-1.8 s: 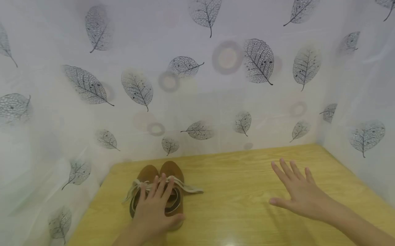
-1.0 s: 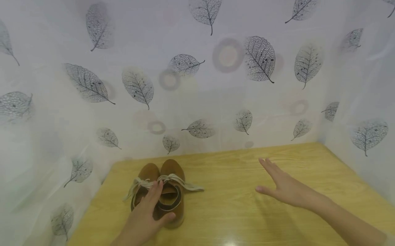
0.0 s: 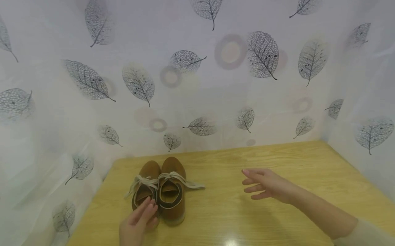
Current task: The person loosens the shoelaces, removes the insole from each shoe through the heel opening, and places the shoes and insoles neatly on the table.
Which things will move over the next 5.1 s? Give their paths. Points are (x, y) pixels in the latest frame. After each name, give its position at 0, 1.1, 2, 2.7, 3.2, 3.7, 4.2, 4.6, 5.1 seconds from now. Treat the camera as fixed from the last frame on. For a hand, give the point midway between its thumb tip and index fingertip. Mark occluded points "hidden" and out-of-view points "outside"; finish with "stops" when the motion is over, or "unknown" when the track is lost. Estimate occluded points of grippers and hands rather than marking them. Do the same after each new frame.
brown shoe with cream laces: (172, 189) (172, 189) (172, 189) (174, 187) (175, 186) (178, 185) (180, 185) (183, 186) (185, 188)
left hand: (150, 201) (160, 212) (171, 208) (174, 207) (180, 206) (187, 198) (183, 194) (191, 195) (180, 192)
right hand: (245, 173) (221, 190) (197, 199) (182, 197) (181, 196) (187, 196) (191, 196) (197, 194) (202, 196)

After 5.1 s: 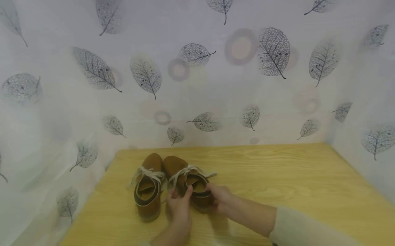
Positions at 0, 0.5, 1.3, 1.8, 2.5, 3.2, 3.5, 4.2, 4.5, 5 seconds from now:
brown shoe with cream laces: (189, 182) (194, 189) (201, 195) (205, 199) (216, 198) (220, 198) stops
left hand: (183, 187) (192, 184) (203, 193) (207, 196) (213, 199) (206, 198) (203, 198) (189, 222) (185, 228) (177, 214)
right hand: (204, 192) (217, 197) (230, 200) (237, 196) (249, 193) (253, 192) stops

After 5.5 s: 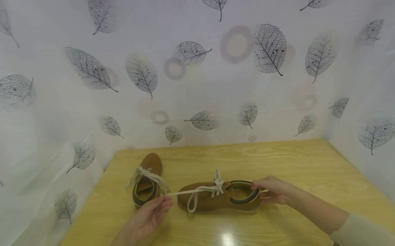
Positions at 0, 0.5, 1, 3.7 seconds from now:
left hand: (166, 198) (164, 194) (158, 191) (77, 203)

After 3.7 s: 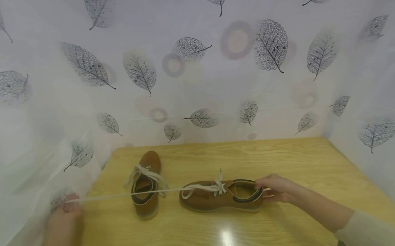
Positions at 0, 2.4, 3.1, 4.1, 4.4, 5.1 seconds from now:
brown shoe with cream laces: (222, 195) (237, 200) stops
right hand: (257, 190) (275, 195) stops

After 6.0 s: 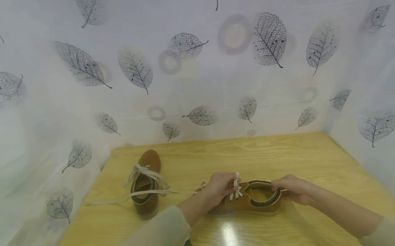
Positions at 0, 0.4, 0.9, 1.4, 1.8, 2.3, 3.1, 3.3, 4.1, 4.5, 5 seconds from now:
left hand: (240, 178) (233, 169) (219, 156) (194, 152) (176, 150) (140, 150) (88, 169) (84, 180) (103, 192) (112, 184) (133, 180)

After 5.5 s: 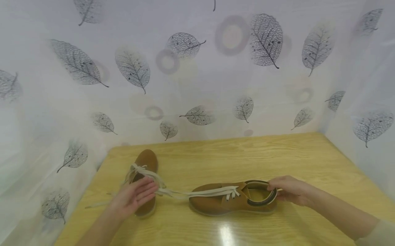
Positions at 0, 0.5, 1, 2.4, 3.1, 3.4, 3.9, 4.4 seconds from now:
left hand: (151, 178) (174, 180) (199, 189) (240, 193) (239, 192) (238, 193) (232, 193) (237, 186)

